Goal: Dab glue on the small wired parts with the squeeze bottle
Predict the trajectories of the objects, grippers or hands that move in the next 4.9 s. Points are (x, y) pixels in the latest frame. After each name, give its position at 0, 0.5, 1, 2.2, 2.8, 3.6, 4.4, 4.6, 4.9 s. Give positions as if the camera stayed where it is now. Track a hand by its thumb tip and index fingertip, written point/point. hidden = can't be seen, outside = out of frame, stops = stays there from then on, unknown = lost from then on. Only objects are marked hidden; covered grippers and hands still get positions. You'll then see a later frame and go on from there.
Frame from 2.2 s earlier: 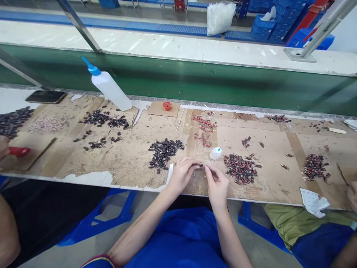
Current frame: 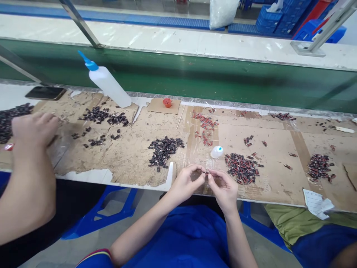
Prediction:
small clear squeeze bottle with teal tip: (216, 153) (216, 153) (225, 158) (222, 169) (223, 169) (218, 155) (197, 157) stops
small black part: hidden hidden (198, 160) (200, 168) (200, 167) (199, 166) (200, 163) (200, 163) (201, 168)
left hand: (204, 175)/(207, 175) (181, 147)/(186, 148) (193, 158)/(197, 160) (197, 168)/(198, 167) (197, 168)/(198, 167) (195, 158)/(196, 156) (190, 152)/(193, 157) (197, 160)/(199, 164) (201, 170)/(204, 168)
right hand: (209, 175)/(206, 173) (227, 162)/(233, 154) (217, 161)/(224, 160) (217, 164)/(217, 169) (219, 164)/(219, 169) (213, 159)/(226, 157) (203, 166)/(201, 160) (200, 165)/(198, 161) (212, 161)/(209, 159)

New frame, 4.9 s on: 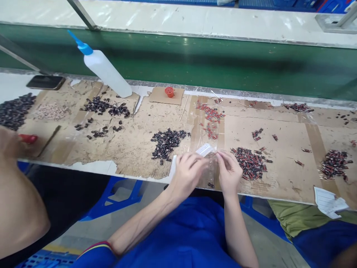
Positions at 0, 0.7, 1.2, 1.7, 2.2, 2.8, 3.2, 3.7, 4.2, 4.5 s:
small clear squeeze bottle with teal tip: (204, 150) (204, 150) (204, 150) (204, 150) (204, 150) (204, 150) (204, 150) (204, 150) (200, 154) (218, 148)
small black part: (205, 163) (206, 180) (204, 182) (204, 174) (206, 171) (210, 170) hidden hidden hidden hidden
small red wired insert: (215, 152) (212, 179) (207, 181) (207, 174) (207, 171) (211, 171) hidden hidden hidden hidden
small black part: hidden hidden hidden hidden hidden hidden hidden (184, 151) (197, 170) (195, 165)
left hand: (206, 166)/(209, 164) (205, 184)/(205, 190) (201, 183)/(207, 185) (202, 176)/(207, 173) (204, 173)/(207, 171) (208, 174)/(212, 167) (179, 147)/(183, 147) (180, 151)/(186, 153) (193, 169)/(201, 171) (190, 165)/(197, 166)
right hand: (217, 156)/(214, 154) (215, 180)/(212, 180) (207, 182)/(207, 182) (207, 179)/(206, 178) (207, 176)/(205, 174) (214, 175)/(211, 172) (243, 152)/(241, 148) (214, 135)/(212, 134) (204, 156)/(198, 146) (217, 153)/(222, 145)

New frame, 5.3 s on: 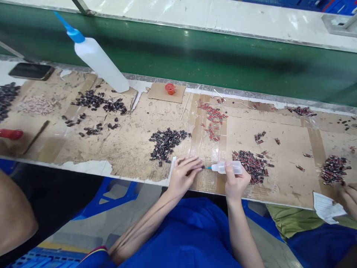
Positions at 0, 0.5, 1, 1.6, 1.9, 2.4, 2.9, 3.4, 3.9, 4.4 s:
small clear squeeze bottle with teal tip: (227, 167) (224, 166) (225, 167) (212, 151) (209, 149) stops
small black part: (203, 167) (203, 166) (203, 166) (195, 163) (190, 163) (194, 161) (197, 166) (202, 170) (204, 172) hidden
small red wired insert: hidden hidden hidden hidden hidden (216, 142) (200, 164) (204, 169) (206, 172) hidden
left hand: (200, 168)/(203, 165) (200, 167)/(203, 166) (200, 167)/(203, 166) (193, 165)/(197, 160) (187, 166)/(193, 162) (191, 165)/(194, 162) (195, 169)/(199, 167) (202, 172)/(204, 169) (202, 174)/(204, 172) (196, 163)/(199, 157)
right hand: (226, 162)/(224, 168) (222, 160)/(220, 167) (224, 161)/(222, 167) (208, 154)/(213, 148) (221, 135)/(216, 133) (215, 141)/(215, 142) (199, 164)/(199, 165) (203, 169)/(205, 168) (206, 175)/(204, 169) (240, 163)/(239, 160)

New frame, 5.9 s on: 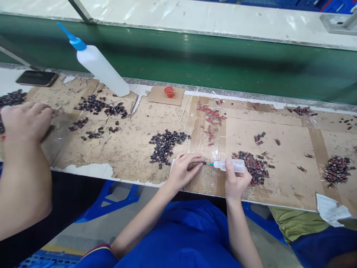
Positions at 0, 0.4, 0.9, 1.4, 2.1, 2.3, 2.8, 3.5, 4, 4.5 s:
small clear squeeze bottle with teal tip: (230, 165) (227, 163) (229, 164) (229, 164) (202, 158) stops
small black part: (204, 163) (205, 163) (204, 163) (204, 162) (186, 158) (192, 165) (198, 169) (202, 163) (204, 167) (204, 167)
left hand: (201, 164)/(203, 160) (201, 164)/(202, 160) (201, 163)/(202, 162) (201, 163)/(202, 161) (182, 161)/(188, 158) (187, 167)/(194, 164) (195, 172)/(200, 168) (198, 165)/(203, 163) (200, 168)/(206, 168) (204, 168)/(205, 166)
right hand: (227, 160)/(226, 165) (222, 158)/(221, 163) (225, 159)/(223, 163) (226, 159)/(225, 161) (215, 142)/(210, 140) (208, 144)/(207, 147) (217, 145)/(217, 146) (215, 166)/(207, 165) (207, 168)/(208, 161) (209, 167)/(208, 164)

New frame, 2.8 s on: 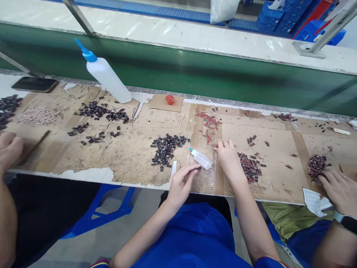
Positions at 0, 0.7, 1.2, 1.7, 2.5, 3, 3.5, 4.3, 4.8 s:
small black part: (199, 168) (203, 162) (205, 166) (205, 166) (208, 168) (209, 170) (211, 170) (209, 171) (212, 174)
small red wired insert: hidden (211, 162) (208, 165) (207, 165) (212, 168) (216, 172) (215, 169) (212, 170) (214, 174)
left hand: (196, 171)/(201, 167) (200, 164)/(203, 162) (201, 166)/(207, 166) (204, 166)/(205, 165) (206, 169)/(208, 168) (205, 171)/(208, 169) (208, 172)/(211, 170) (211, 172)/(211, 171) (212, 176)/(213, 175)
right hand: (214, 147)/(214, 148) (215, 164)/(207, 163) (208, 166)/(208, 160) (209, 165)/(208, 163) (216, 171)/(212, 171) (219, 175)/(219, 175) (218, 172)/(217, 171) (214, 173)/(211, 172) (215, 177)/(216, 170)

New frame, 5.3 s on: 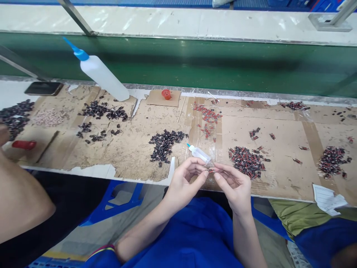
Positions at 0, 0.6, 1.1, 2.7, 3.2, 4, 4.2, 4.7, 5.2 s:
small clear squeeze bottle with teal tip: (200, 154) (200, 154) (200, 154) (200, 154) (200, 154) (233, 164) (226, 162) (222, 161) (224, 160)
left hand: (210, 172)/(205, 166) (206, 173)/(210, 173) (207, 175)/(213, 176) (177, 148)/(179, 144) (186, 136)/(193, 138) (198, 162)/(201, 157) stops
right hand: (214, 174)/(213, 165) (211, 177)/(216, 166) (211, 177)/(218, 171) unknown

